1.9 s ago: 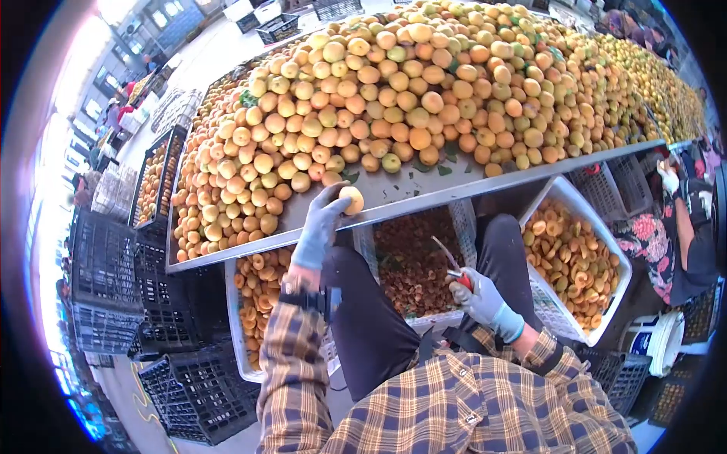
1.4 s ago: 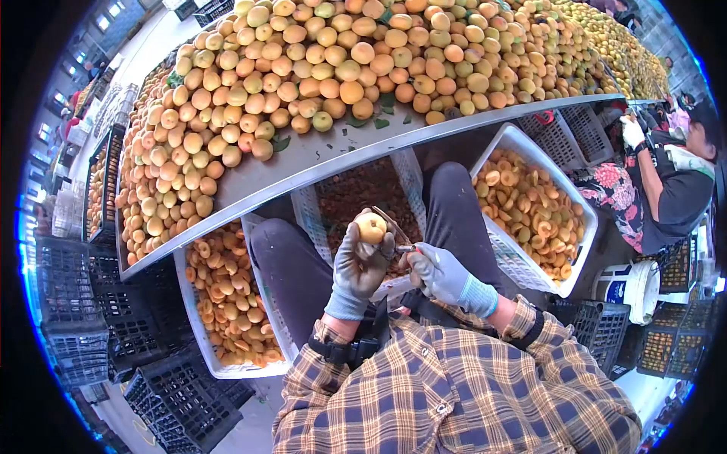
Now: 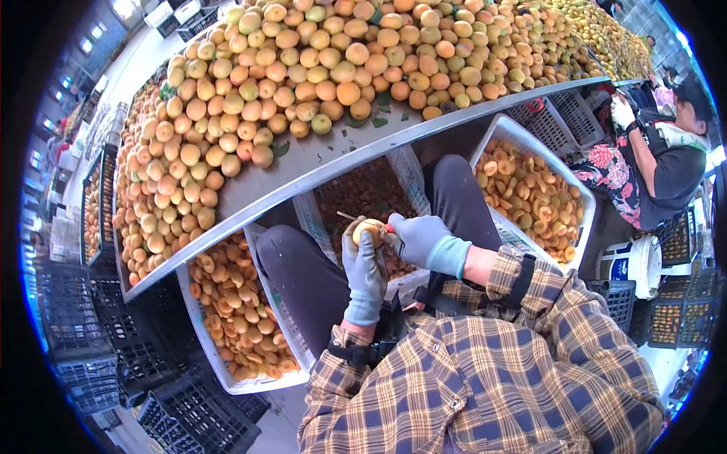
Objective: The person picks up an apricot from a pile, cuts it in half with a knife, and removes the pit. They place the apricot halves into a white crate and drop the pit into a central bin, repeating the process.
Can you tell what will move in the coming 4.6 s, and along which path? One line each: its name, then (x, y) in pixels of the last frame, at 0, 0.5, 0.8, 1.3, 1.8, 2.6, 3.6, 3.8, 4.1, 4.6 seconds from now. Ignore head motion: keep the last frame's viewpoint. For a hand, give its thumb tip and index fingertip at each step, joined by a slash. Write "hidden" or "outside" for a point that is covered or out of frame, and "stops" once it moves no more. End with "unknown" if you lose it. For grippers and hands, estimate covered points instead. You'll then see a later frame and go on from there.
red-handled curved knife: (381, 227) (394, 241) (388, 232) (390, 234) (394, 238) (388, 246) (412, 244) (385, 226) (388, 248) (369, 236)
yellow-orange apricot: (368, 234) (367, 228) (371, 227) (373, 225) (373, 227) (363, 229) (361, 238) (388, 241) (392, 247) (371, 242)
left hand: (363, 232)/(364, 219) (343, 231)/(368, 213) (361, 229)/(376, 215) (355, 224)/(380, 217) (360, 226)/(373, 217) (349, 225)/(367, 223) (334, 229)/(365, 226) (363, 225)/(399, 224) (373, 227)/(408, 232) (348, 235)/(376, 230)
right hand: (391, 238)/(396, 227) (393, 253)/(399, 257) (388, 244)/(398, 250) (391, 249)/(397, 246) (392, 251)/(397, 254) (388, 257)/(395, 255) (407, 268)/(412, 253) (390, 259)/(391, 223) (400, 269)/(383, 228) (363, 253)/(366, 233)

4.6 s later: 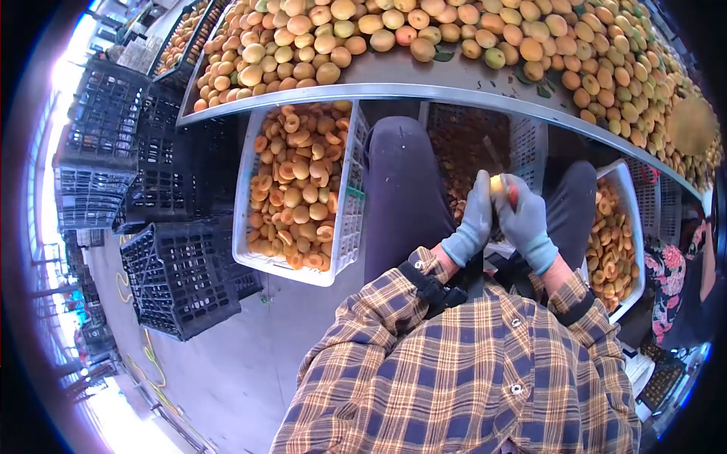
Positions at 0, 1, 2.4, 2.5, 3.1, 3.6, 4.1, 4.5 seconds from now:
red-handled curved knife: (505, 182) (603, 177) (535, 192) (545, 175) (524, 187) (523, 185) (560, 162) (563, 189)
yellow-orange apricot: (500, 188) (529, 215) (494, 197) (450, 184) hidden hidden hidden hidden
yellow-orange apricot: (383, 41) (383, 41) (383, 41) (383, 41) (383, 41) (383, 41) (477, 93) (537, 182)
left hand: (481, 169)/(504, 181) (520, 183)/(545, 210) (474, 159)/(502, 179) (417, 150)/(460, 161) (266, 241)/(266, 235) (401, 47)/(388, 46) (465, 77)/(482, 73) (529, 186)/(536, 160)
right hand: (492, 193)/(503, 177) (588, 166)/(569, 171) (515, 200)/(511, 199) (523, 189)/(518, 189) (511, 202)/(507, 195) (519, 201)/(521, 197) (568, 173)/(543, 181) (567, 202)/(546, 217)

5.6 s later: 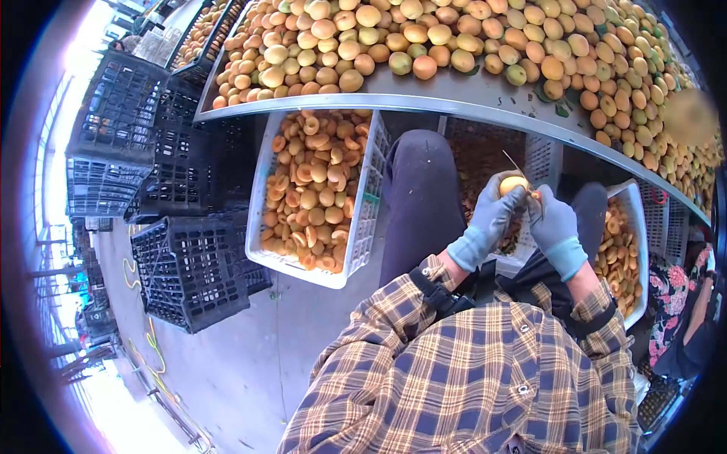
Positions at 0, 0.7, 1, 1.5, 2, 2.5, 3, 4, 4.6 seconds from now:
red-handled curved knife: (529, 188) (541, 224) (540, 215) (535, 209) (530, 210) (529, 218) (520, 224) (550, 215) (524, 211)
yellow-orange apricot: (513, 188) (539, 190) (537, 194) (532, 192) (526, 195) (521, 190) (519, 197) (535, 214) (525, 220)
left hand: (519, 185)/(519, 175) (531, 191)/(538, 173) (528, 192)/(534, 176) (526, 186)/(534, 185) (514, 181)/(526, 189) (506, 179)/(524, 186) (505, 181)/(527, 195) (527, 193)/(543, 207) (510, 197)/(527, 212)
right hand: (530, 199)/(538, 199) (538, 229)/(534, 239) (539, 217)/(534, 226) (531, 218)/(528, 223) (525, 216)/(519, 220) (522, 226)/(520, 228) (518, 230)/(518, 234) (539, 240)/(556, 207) (517, 227)/(531, 207)

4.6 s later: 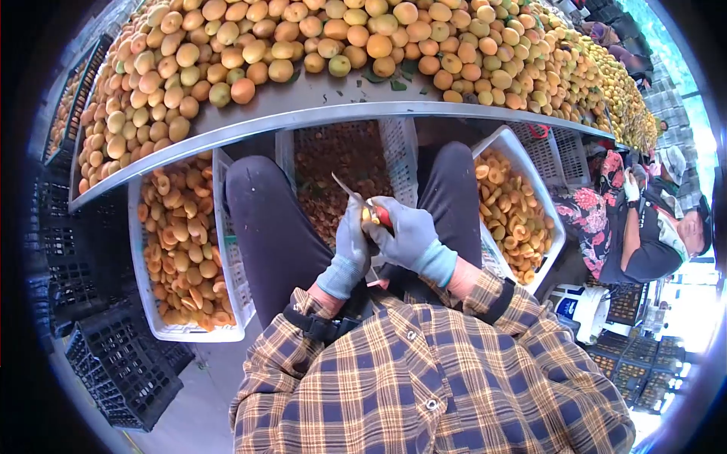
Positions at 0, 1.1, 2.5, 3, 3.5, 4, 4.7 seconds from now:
red-handled curved knife: (369, 207) (463, 160) (395, 181) (391, 190) (389, 200) (398, 178) (379, 197)
yellow-orange apricot: (370, 216) (396, 232) (184, 288) hidden hidden hidden hidden
greenish-yellow apricot: (219, 94) (219, 94) (219, 94) (219, 94) (231, 81) (284, 119) (364, 197)
left hand: (349, 198)/(377, 204) (377, 198)/(403, 211) (161, 283)/(170, 268) (133, 307)/(145, 301) (234, 91)/(220, 82) (255, 97)/(287, 99) (348, 179)/(367, 183)
right hand: (366, 226)/(377, 199) (441, 157)/(426, 176) (383, 202)/(379, 198) (382, 204)/(376, 203) (388, 210)/(391, 203) (403, 192)/(390, 199) (378, 209)/(384, 215)

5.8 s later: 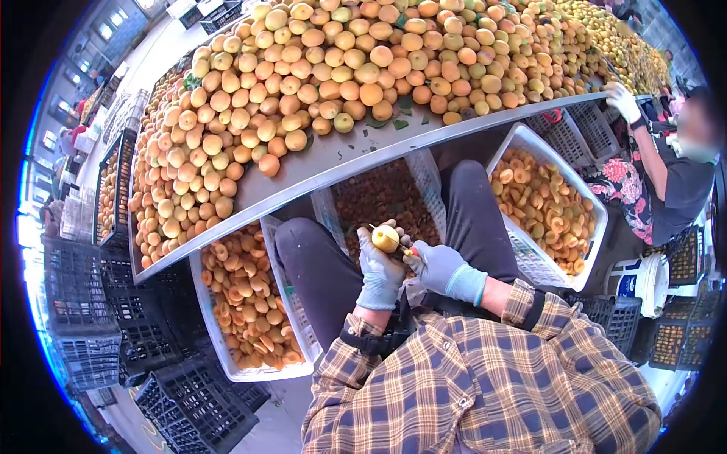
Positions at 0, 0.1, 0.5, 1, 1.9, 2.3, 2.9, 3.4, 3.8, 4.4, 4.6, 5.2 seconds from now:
red-handled curved knife: (407, 249) (406, 249) (404, 254) (407, 234) (414, 238) (407, 238) (400, 241) (405, 231) (399, 236) (394, 241) (413, 227) (394, 234)
greenish-yellow apricot: (385, 238) (384, 237) (384, 237) (398, 220) (392, 224) (401, 225) (381, 224) (387, 223) (385, 226) (381, 230) (384, 228) (400, 235)
left hand: (357, 226)/(390, 221) (357, 228)/(390, 221) (359, 228)/(391, 222) (388, 221)/(397, 204) (380, 219)/(400, 224) (387, 221)/(405, 221) (370, 216)/(391, 221) (377, 218)/(391, 219) (367, 219)/(392, 223) (360, 224)/(390, 223) (363, 222)/(391, 220) (378, 222)/(410, 232)
right hand: (405, 260)/(417, 255) (405, 261)/(417, 255) (402, 264)/(410, 257) (407, 237)/(407, 243) (411, 247)/(411, 252) (402, 240)/(403, 247) (395, 250)/(400, 254) (402, 241)/(405, 239) (397, 245)/(399, 241) (395, 248)/(404, 244) (412, 246)/(420, 229) (395, 250)/(390, 222)

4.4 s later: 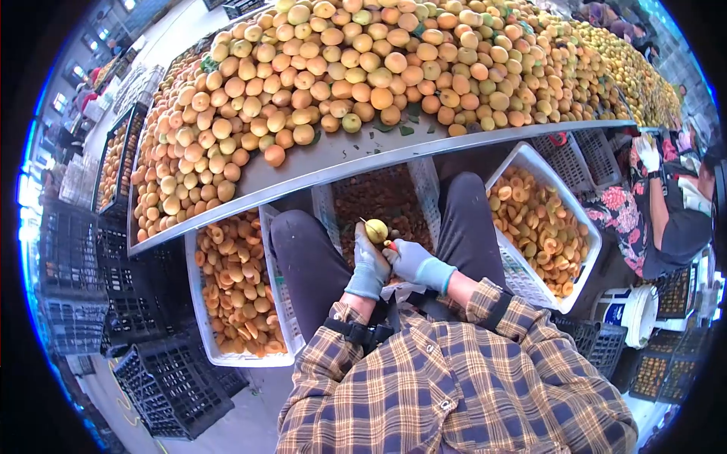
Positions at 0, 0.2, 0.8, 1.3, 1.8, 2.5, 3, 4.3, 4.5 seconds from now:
red-handled curved knife: (387, 243) (407, 231) (388, 236) (381, 226) (378, 232) (393, 215) (390, 245) (412, 210) (412, 218)
greenish-yellow apricot: (376, 232) (379, 230) (391, 238) (382, 232) (378, 235) (389, 221) (395, 244) (390, 233) (389, 233)
left hand: (356, 223)/(386, 226) (360, 221)/(387, 223) (374, 222)/(403, 236) (365, 226)/(388, 225) (356, 231)/(383, 235) (367, 218)/(385, 213) (375, 222)/(407, 235) (369, 225)/(389, 229) (359, 220)/(386, 213)
right hand: (387, 250)/(397, 247) (404, 249)/(413, 233) (387, 251)/(385, 224) (379, 240)/(384, 222) (372, 244)/(379, 222) (384, 226)/(389, 224) (393, 261)/(394, 228) (404, 217)/(393, 226) (406, 227)/(393, 224)

